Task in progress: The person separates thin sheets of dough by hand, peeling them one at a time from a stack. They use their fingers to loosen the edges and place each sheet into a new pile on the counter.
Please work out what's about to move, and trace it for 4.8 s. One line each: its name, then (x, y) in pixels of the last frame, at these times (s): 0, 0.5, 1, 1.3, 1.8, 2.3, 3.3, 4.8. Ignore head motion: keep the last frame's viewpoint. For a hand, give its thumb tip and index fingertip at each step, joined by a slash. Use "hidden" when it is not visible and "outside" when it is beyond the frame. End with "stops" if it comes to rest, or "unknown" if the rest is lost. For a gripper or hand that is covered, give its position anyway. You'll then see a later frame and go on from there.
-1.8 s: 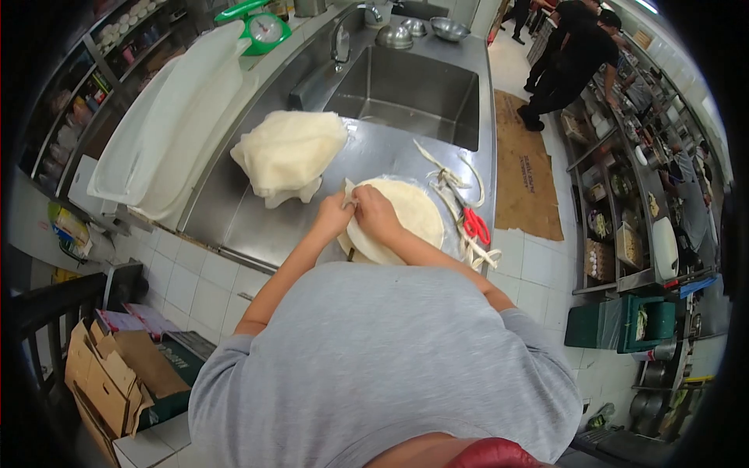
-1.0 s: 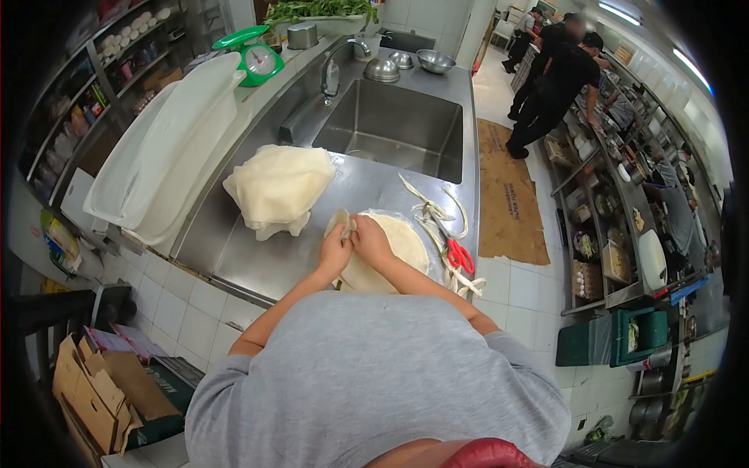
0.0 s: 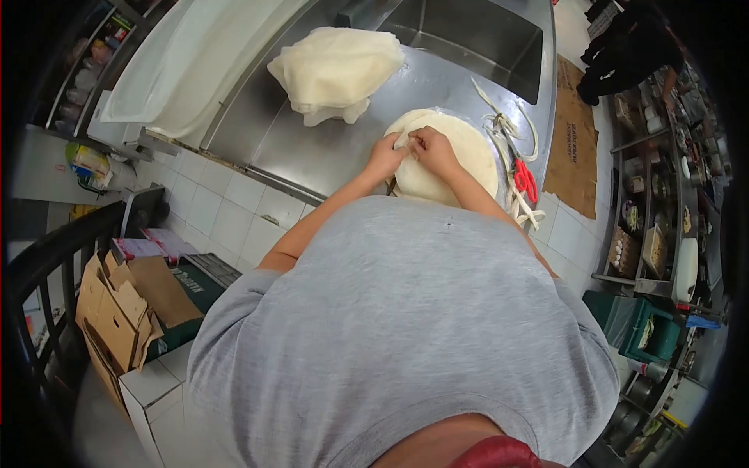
thin round dough sheets: (435, 158) (435, 157) (436, 158) (436, 158) (436, 159) (434, 159) (432, 158) (458, 129)
left hand: (405, 147)/(403, 135) (410, 149)/(403, 136) (408, 143)/(401, 127) (409, 140)/(408, 133) (411, 136)/(412, 128) (421, 135)/(421, 122) (421, 128)/(417, 119) (406, 141)/(404, 147)
right hand: (415, 144)/(412, 138) (411, 145)/(412, 139) (413, 136)/(416, 136) (420, 135)/(421, 133) (422, 136)/(424, 133) (424, 134)/(432, 128) (424, 127)/(429, 124) (495, 125)/(514, 111)

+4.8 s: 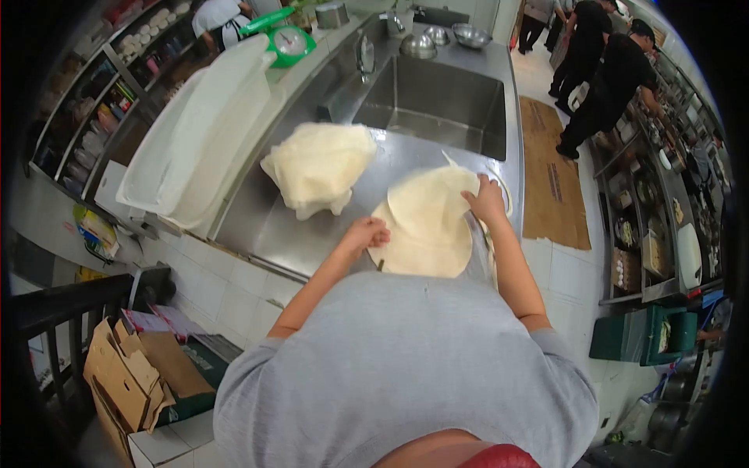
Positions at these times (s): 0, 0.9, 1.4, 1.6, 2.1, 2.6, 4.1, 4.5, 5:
left hand: (388, 224)/(387, 229) (391, 221)/(394, 224) (400, 212)/(402, 212) (403, 213)/(406, 213) (408, 216)/(408, 215) (409, 217)/(411, 219) (415, 223)/(415, 221) (411, 221)/(409, 222) (406, 221)/(403, 221)
right hand: (466, 194)/(481, 176) (415, 233)/(418, 229) (415, 227)/(418, 227) (417, 225)/(418, 226) (416, 226)/(416, 223) (417, 224)/(417, 224) (417, 224)/(420, 226) (419, 220)/(421, 225) (422, 223)/(426, 222)

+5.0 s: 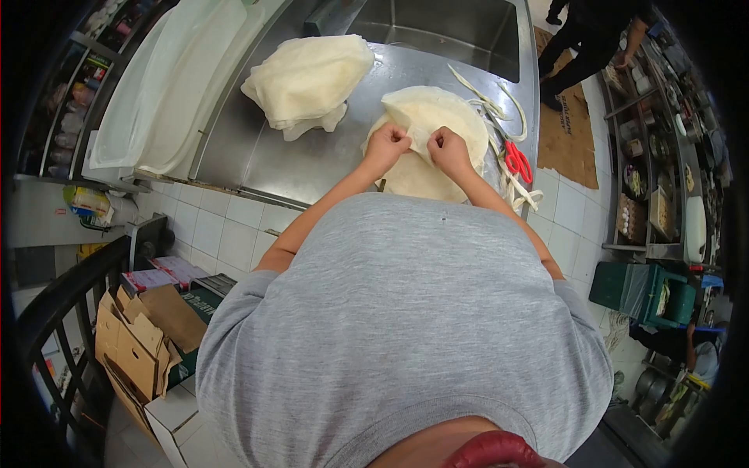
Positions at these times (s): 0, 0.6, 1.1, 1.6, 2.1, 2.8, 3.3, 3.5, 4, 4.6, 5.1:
thin round dough sheets: (433, 124) (426, 134) (427, 144) (435, 146) (424, 145) (424, 147) (424, 153) (420, 153) (418, 150) (422, 151) (424, 137)
left hand: (410, 137)/(406, 137) (407, 147)/(401, 139) (400, 145)/(404, 134) (404, 136)/(392, 114) (404, 145)/(412, 135) (407, 127)/(404, 116) (410, 130)/(411, 128) (404, 128)/(405, 123) (397, 120)/(395, 112) (405, 126)/(403, 117) (397, 122)/(405, 117)
right hand: (428, 139)/(432, 139) (429, 134)/(426, 132) (421, 138)/(422, 131) (419, 135)/(416, 132) (417, 148)/(422, 123) (426, 127)/(426, 128) (403, 139)/(407, 116) (417, 126)/(417, 119) (429, 120)/(431, 123) (419, 127)/(425, 128) (417, 158)/(429, 162)

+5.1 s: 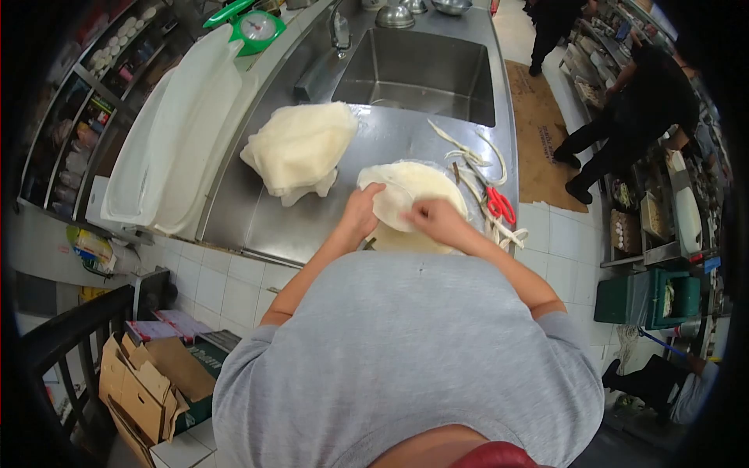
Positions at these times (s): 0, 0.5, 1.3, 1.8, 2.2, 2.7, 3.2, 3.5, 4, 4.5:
thin round dough sheets: (407, 197) (406, 177) (432, 201) (431, 205) (430, 203) (428, 201) (429, 198) (447, 206) (463, 196) (436, 200)
left hand: (382, 184)/(390, 179) (395, 177)/(403, 166) (421, 141)/(434, 100) (412, 133)/(421, 100) (419, 131)/(425, 98) (412, 128)/(419, 100) (414, 134)/(420, 106) (398, 233)/(425, 160) (432, 162)/(436, 168) (414, 158)/(419, 160)
right hand: (401, 217)/(413, 219) (431, 193)/(400, 204) (450, 205)/(447, 200) (448, 209)/(445, 203) (446, 206)/(446, 203) (445, 206)/(446, 200) (454, 189)/(455, 183) (461, 171)/(471, 157) (477, 139)/(464, 140) (438, 160)/(430, 164)

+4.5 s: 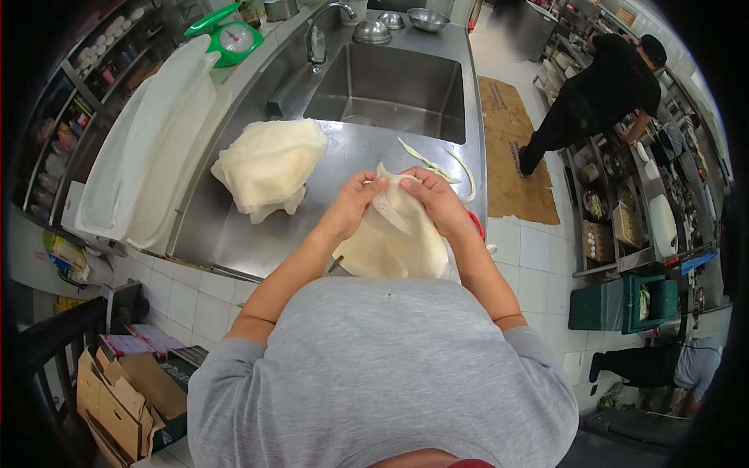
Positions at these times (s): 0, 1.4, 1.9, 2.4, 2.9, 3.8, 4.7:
thin round dough sheets: (403, 220) (395, 219) (392, 214) (391, 204) (391, 207) (398, 201) (394, 206)
left hand: (382, 177)/(386, 179) (385, 191)/(386, 188) (382, 186)/(381, 185) (379, 184)/(377, 182) (382, 178)/(385, 179) (390, 181)/(392, 180) (365, 170)/(367, 171)
right hand: (405, 180)/(397, 184) (405, 195)/(402, 187) (408, 191)/(407, 194) (409, 187)/(407, 185) (405, 191)/(400, 188) (403, 183)/(397, 179) (419, 178)/(414, 170)

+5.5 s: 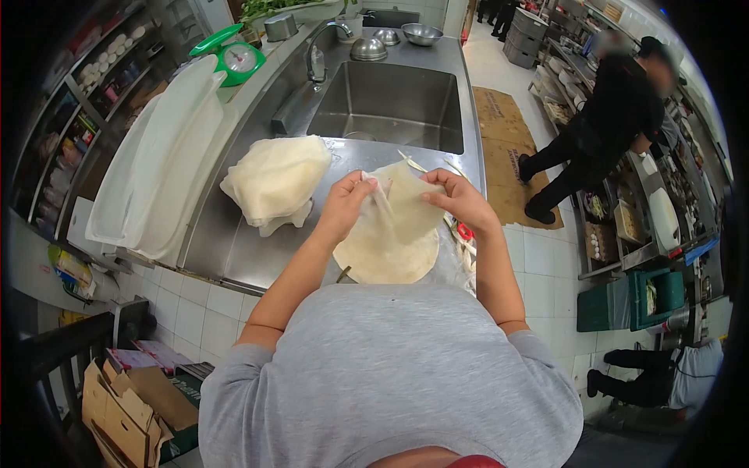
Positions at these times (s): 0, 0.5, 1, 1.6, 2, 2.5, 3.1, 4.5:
thin round dough sheets: (403, 206) (404, 211) (395, 187) (422, 169) (381, 188) (384, 210) (383, 195) (324, 180)
left hand: (372, 181)/(376, 188) (366, 181)/(373, 189) (374, 183)/(374, 187) (354, 195)/(376, 213) (344, 161)/(357, 156) (382, 169)/(387, 175) (375, 173)/(376, 169) (279, 141)/(278, 128)
right hand: (424, 192)/(419, 187) (424, 189)/(413, 184) (431, 171)/(421, 166) (437, 145)/(430, 136) (428, 189)/(445, 175) (396, 191)/(404, 183) (393, 186)/(402, 176) (428, 193)/(428, 194)

